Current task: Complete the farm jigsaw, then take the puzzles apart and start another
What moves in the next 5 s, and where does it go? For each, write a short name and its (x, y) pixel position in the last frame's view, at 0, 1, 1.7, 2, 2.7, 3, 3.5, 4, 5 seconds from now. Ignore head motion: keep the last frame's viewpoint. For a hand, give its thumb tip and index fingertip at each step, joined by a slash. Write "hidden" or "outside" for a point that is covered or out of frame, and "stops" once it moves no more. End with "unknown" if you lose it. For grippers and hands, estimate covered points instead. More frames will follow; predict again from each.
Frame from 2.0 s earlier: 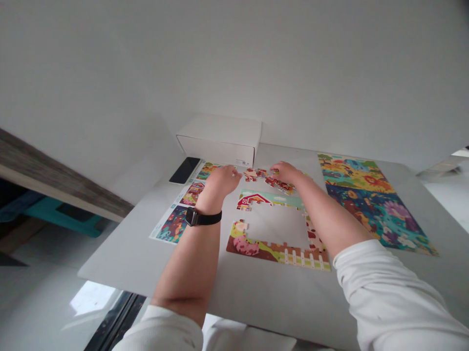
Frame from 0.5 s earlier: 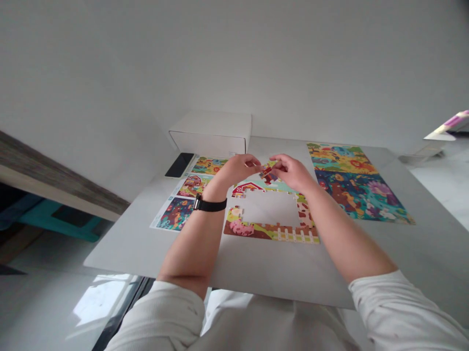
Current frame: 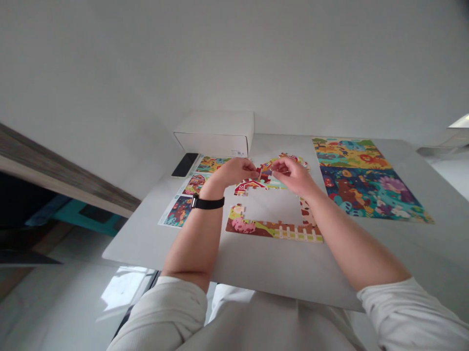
red barn edge jigsaw piece: (265, 173) (254, 195) (240, 200) (240, 200) (239, 199) (239, 200) (240, 201) (239, 202) (240, 197)
left hand: (258, 176)/(255, 178) (241, 169)/(237, 175) (233, 194)/(232, 197) (235, 198)/(232, 198) (237, 201)/(233, 199) (235, 201)/(234, 196) (237, 203)/(237, 198) (239, 202)/(239, 193) (237, 218)/(246, 192)
right hand: (272, 173)/(271, 167) (255, 198)/(252, 193) (247, 205)/(242, 199) (246, 206)/(242, 202) (245, 206)/(240, 203) (244, 207)/(239, 204) (246, 208)/(242, 204) (246, 210)/(242, 205) (307, 216)/(302, 198)

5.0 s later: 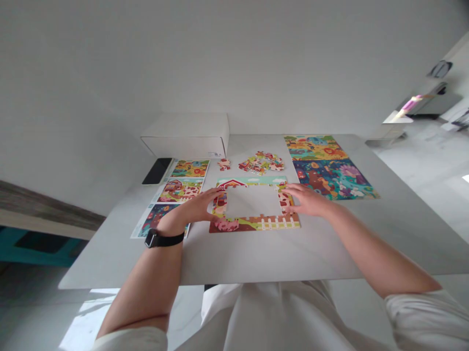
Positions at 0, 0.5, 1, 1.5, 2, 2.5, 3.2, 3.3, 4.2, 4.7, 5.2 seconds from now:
red and blue barn jigsaw piece: hidden hidden hidden (244, 165) (243, 163) (242, 177) (247, 183) (247, 183) (245, 183) (245, 182) (236, 184)
left hand: (219, 219)/(226, 192) (224, 211)/(226, 190) (230, 167)/(231, 164) (243, 171)/(240, 162) (241, 164)/(239, 163) (237, 179)/(229, 169) (242, 185)/(233, 175) (242, 185)/(233, 175) (241, 180)/(230, 176) (223, 172)/(216, 169) (217, 167)/(211, 182)
right hand: (285, 207)/(279, 191) (285, 212)/(279, 195) (292, 191)/(288, 185) (293, 189)/(288, 186) (295, 188)/(290, 186) (279, 178)/(275, 169) (258, 188)/(253, 184) (258, 188)/(253, 185) (253, 191)/(249, 185) (255, 188)/(250, 183) (244, 187)/(236, 180)

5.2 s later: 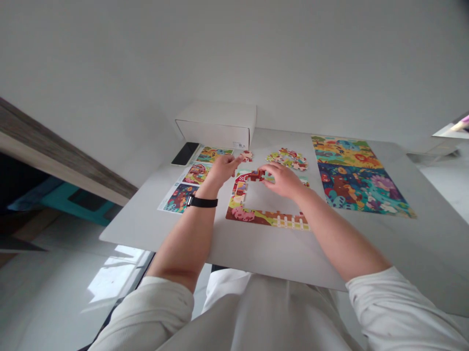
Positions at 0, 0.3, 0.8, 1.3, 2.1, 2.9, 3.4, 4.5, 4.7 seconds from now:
red and blue barn jigsaw piece: (257, 176) (256, 179) (251, 182) (258, 176) (253, 190) (248, 193) stops
left hand: (242, 157)/(234, 171) (244, 170)/(239, 175) (243, 178)/(241, 176) (243, 179)/(241, 177) (241, 181)/(241, 176) (241, 189)/(242, 180) (241, 190)/(242, 179) (243, 189)/(243, 179) (244, 193)/(244, 180)
right hand: (265, 181)/(258, 172) (261, 186)/(255, 180) (259, 187)/(253, 184) (266, 179)/(262, 174) (262, 194)/(255, 191) (257, 197)/(251, 195) (257, 197)/(251, 195) (260, 198)/(252, 199) (261, 201)/(254, 199)

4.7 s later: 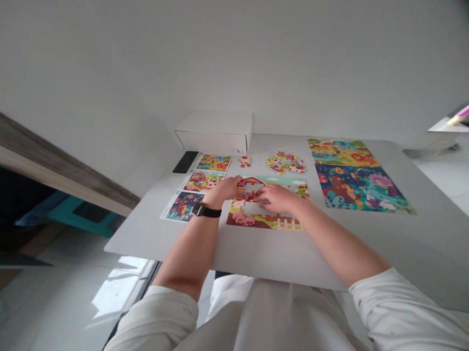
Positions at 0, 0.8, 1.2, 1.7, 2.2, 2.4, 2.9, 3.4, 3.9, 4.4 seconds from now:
green jigsaw piece: hidden hidden hidden hidden hidden hidden hidden (276, 163) (286, 185) (289, 189)
left hand: (244, 198)/(243, 184) (237, 168)/(234, 178) (243, 169)/(246, 169) (263, 162)/(270, 160) (275, 167)/(281, 160) (282, 170)/(287, 158) (284, 171)/(285, 161) (275, 164)/(270, 165) (283, 184)/(276, 187) (285, 189)/(280, 188)
right hand: (261, 205)/(253, 203) (304, 188)/(310, 200) (313, 186)/(306, 183) (312, 188)/(308, 179) (311, 188)/(306, 180) (311, 188)/(306, 180) (309, 187)/(304, 181) (310, 188)/(306, 181) (299, 192)/(298, 179) (297, 197)/(295, 183)

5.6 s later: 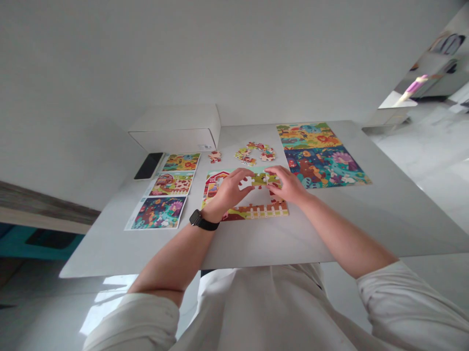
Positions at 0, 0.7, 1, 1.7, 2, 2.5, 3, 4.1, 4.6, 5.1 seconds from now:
left hand: (253, 187)/(254, 177) (253, 178)/(256, 175) (257, 180)/(260, 178) (256, 183)/(259, 180) (256, 183)/(260, 181) (254, 183)/(259, 181) (255, 184)/(260, 184) (220, 162)/(228, 159) (215, 163)/(213, 180) (211, 162)/(208, 179)
right hand: (268, 185)/(263, 171) (280, 182)/(271, 184) (280, 183)/(272, 184) (274, 183)/(267, 181) (274, 184)/(262, 182) (274, 185)/(262, 183) (274, 186)/(261, 185) (275, 181)/(265, 180) (281, 173)/(276, 170) (282, 161)/(278, 154)

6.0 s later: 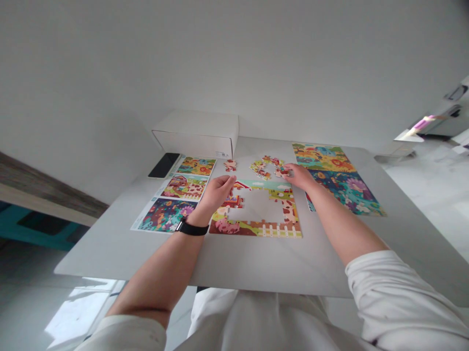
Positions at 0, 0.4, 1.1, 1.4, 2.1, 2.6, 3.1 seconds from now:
brown and white jigsaw piece: (284, 173) (285, 172) (282, 209) (279, 215) (274, 206) (276, 208) (279, 205)
left hand: (236, 176)/(231, 191) (239, 182)/(236, 188) (270, 212)/(271, 195) (266, 218)/(272, 203) (263, 212)/(265, 199) (265, 214)/(270, 204) (269, 209)/(273, 203)
right hand: (285, 177)/(282, 168) (287, 180)/(283, 168) (285, 213)/(285, 192) (283, 217)/(281, 194) (304, 202)/(302, 186) (301, 204)/(293, 201) (304, 211)/(289, 210)

